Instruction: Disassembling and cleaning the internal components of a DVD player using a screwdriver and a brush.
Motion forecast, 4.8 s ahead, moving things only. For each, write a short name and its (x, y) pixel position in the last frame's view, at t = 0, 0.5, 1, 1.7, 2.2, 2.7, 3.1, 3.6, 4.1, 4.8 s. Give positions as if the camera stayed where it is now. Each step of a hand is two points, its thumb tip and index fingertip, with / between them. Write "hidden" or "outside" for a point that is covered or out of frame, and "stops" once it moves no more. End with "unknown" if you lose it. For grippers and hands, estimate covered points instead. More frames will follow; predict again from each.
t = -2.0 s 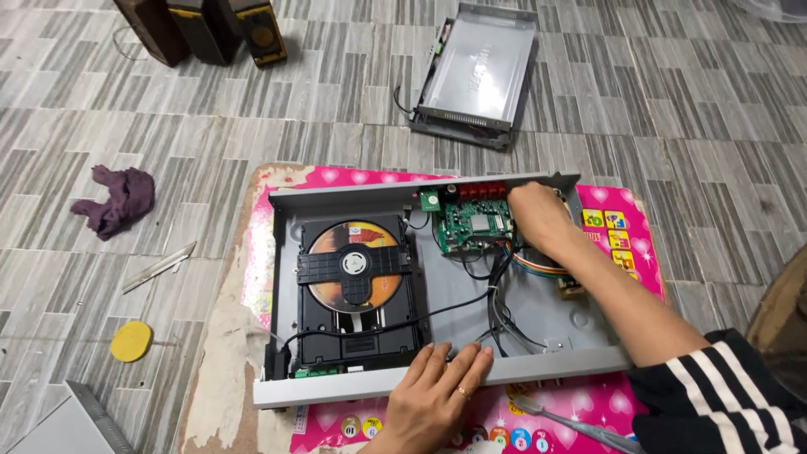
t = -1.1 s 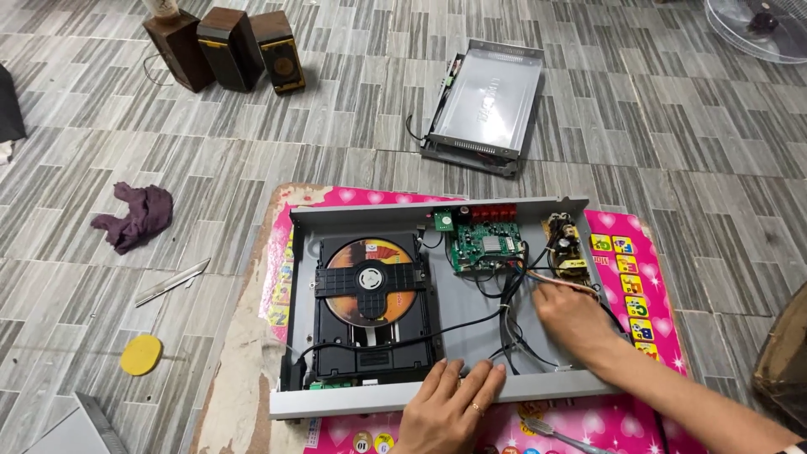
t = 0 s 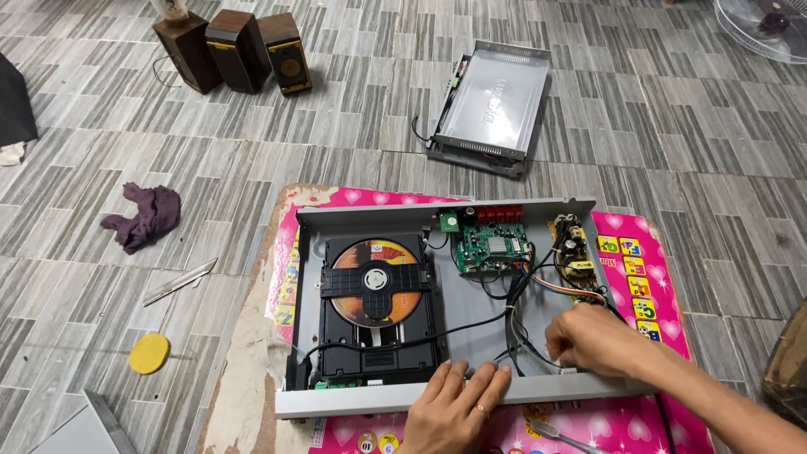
crumpled white tissue: (528, 325) (500, 342) hidden hidden hidden hidden hidden (483, 282) (448, 245) (448, 222)
left hand: (492, 394)/(505, 364) (473, 365)/(487, 340) (487, 335)/(486, 339) (454, 327)/(448, 334) (472, 355)/(467, 357) (467, 364)/(473, 367) (447, 357)/(442, 354) (455, 282)/(459, 280) (447, 292)/(444, 292) (459, 258)/(452, 262)
right hand: (565, 356)/(558, 356) (537, 344)/(512, 331) (538, 346)/(512, 310) (576, 381)/(558, 361) (582, 375)/(572, 355) (573, 375)/(567, 358) (569, 374)/(562, 356) (569, 371)/(560, 355) (576, 375)/(567, 357) (575, 377)/(565, 358)

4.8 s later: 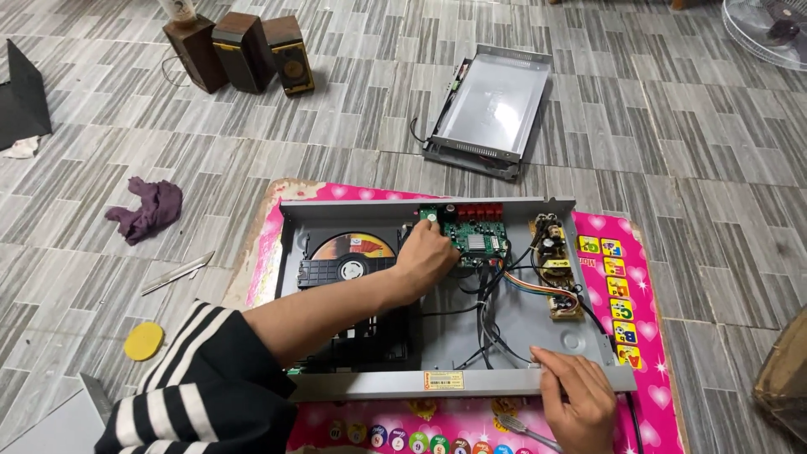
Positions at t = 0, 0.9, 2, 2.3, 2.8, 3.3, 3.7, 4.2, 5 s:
crumpled white tissue: (431, 219) (408, 219) (313, 251) (303, 255) (277, 233) (295, 265) (294, 251) (295, 279) (307, 267)
left hand: (442, 255)/(435, 258) (412, 220)/(401, 216) (293, 264)/(311, 237) (279, 264)/(296, 244) (261, 245)/(268, 230) (289, 278)/(290, 266) (285, 257)/(285, 247) (282, 288)/(287, 281) (294, 277)/(301, 271)
right hand: (545, 372)/(535, 353) (543, 370)/(531, 350) (535, 380)/(523, 359) (536, 377)/(523, 357) (535, 379)/(522, 359) (533, 382)/(521, 362) (532, 382)/(520, 362) (535, 379)/(524, 358) (545, 372)/(530, 351)

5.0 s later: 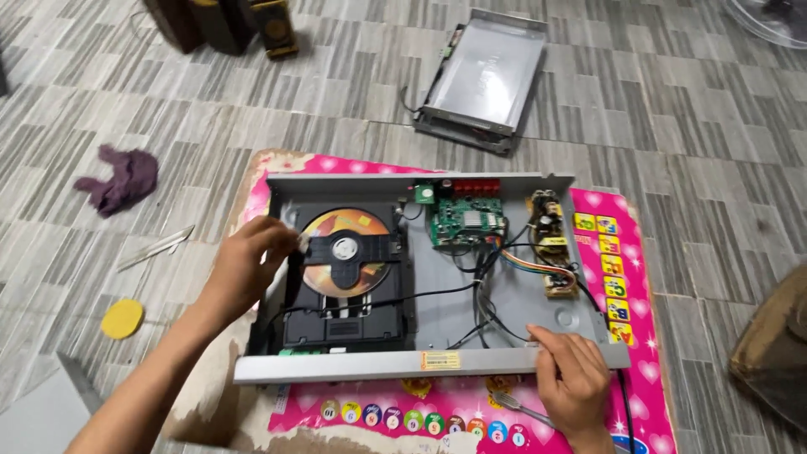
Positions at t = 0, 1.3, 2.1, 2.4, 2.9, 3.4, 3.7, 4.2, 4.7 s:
crumpled white tissue: (301, 242) (331, 257) (333, 260) (284, 258) (345, 274) (358, 279) (382, 277) (402, 274) (367, 266)
left hand: (288, 252)/(295, 246) (318, 285)/(328, 261) (320, 281)/(333, 261) (270, 265)/(283, 260) (342, 292)/(344, 276) (347, 294)/(354, 280) (375, 286)/(380, 276) (388, 277)/(399, 273) (356, 281)/(370, 267)

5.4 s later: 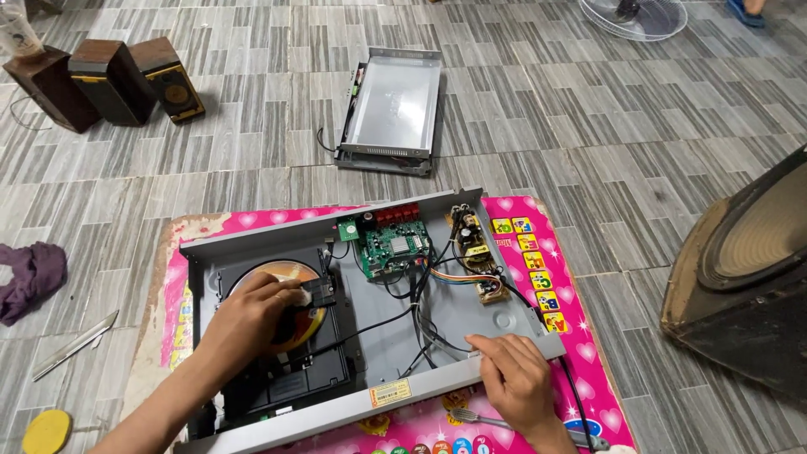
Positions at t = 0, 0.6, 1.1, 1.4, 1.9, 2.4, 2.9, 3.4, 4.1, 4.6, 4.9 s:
crumpled white tissue: (303, 298) (337, 272) (316, 288) (348, 282) (319, 286) (339, 288) (293, 302) (238, 319) (230, 369) (223, 334) (231, 371)
left hand: (294, 322)/(303, 295) (324, 303)/(338, 287) (306, 303)/(316, 288) (341, 291)/(348, 281) (301, 306)/(315, 285) (334, 307)/(344, 290) (286, 334)/(297, 307) (219, 338)/(235, 324) (215, 380)/(224, 368) (210, 345)/(212, 335) (219, 386)/(225, 368)

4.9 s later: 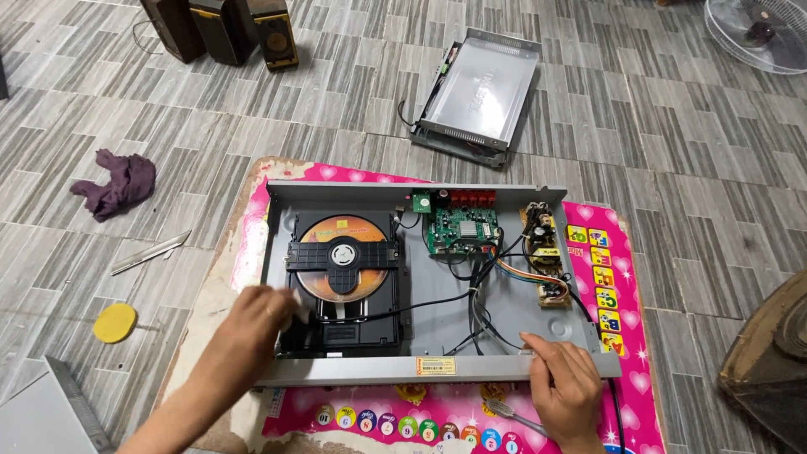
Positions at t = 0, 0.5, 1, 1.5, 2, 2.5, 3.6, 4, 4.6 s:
crumpled white tissue: (299, 308) (298, 312) (301, 290) (275, 298) (322, 356) (245, 350) (356, 373) (458, 363) (595, 351)
left hand: (286, 318)/(294, 303) (286, 318)/(295, 311) (289, 297)/(293, 289) (270, 310)/(277, 300) (311, 372)/(311, 334) (261, 369)/(239, 320) (339, 388)/(351, 361) (391, 389)/(410, 357) (399, 385)/(418, 355)
right hand: (538, 355)/(524, 335) (540, 352)/(528, 332) (538, 351)/(525, 332) (538, 347)/(530, 330) (328, 388)/(324, 362) (256, 382)/(241, 355) (359, 390)/(362, 375) (457, 385)/(445, 377) (607, 380)/(597, 361)

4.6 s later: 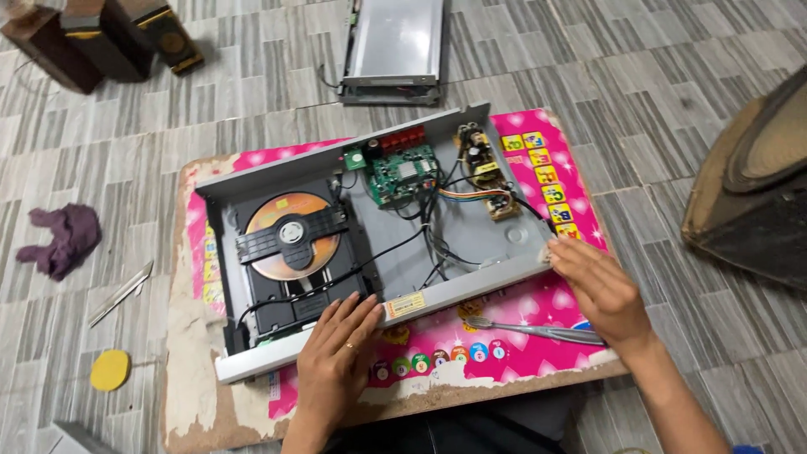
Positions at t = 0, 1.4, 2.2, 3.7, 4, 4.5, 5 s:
crumpled white tissue: (546, 253) (560, 221) (483, 231) (443, 336) (447, 353) stops
left hand: (374, 340)/(381, 307) (440, 308)/(446, 271) (432, 295)/(439, 269) (430, 201)/(435, 196) (432, 206)/(437, 202) (410, 175)/(416, 170) (402, 234)/(396, 236)
right hand: (563, 276)/(550, 262) (574, 232)/(566, 218) (486, 230)/(483, 229) (454, 356)/(446, 333) (514, 275)/(509, 262) (471, 202)/(465, 199) (513, 191)/(514, 183)

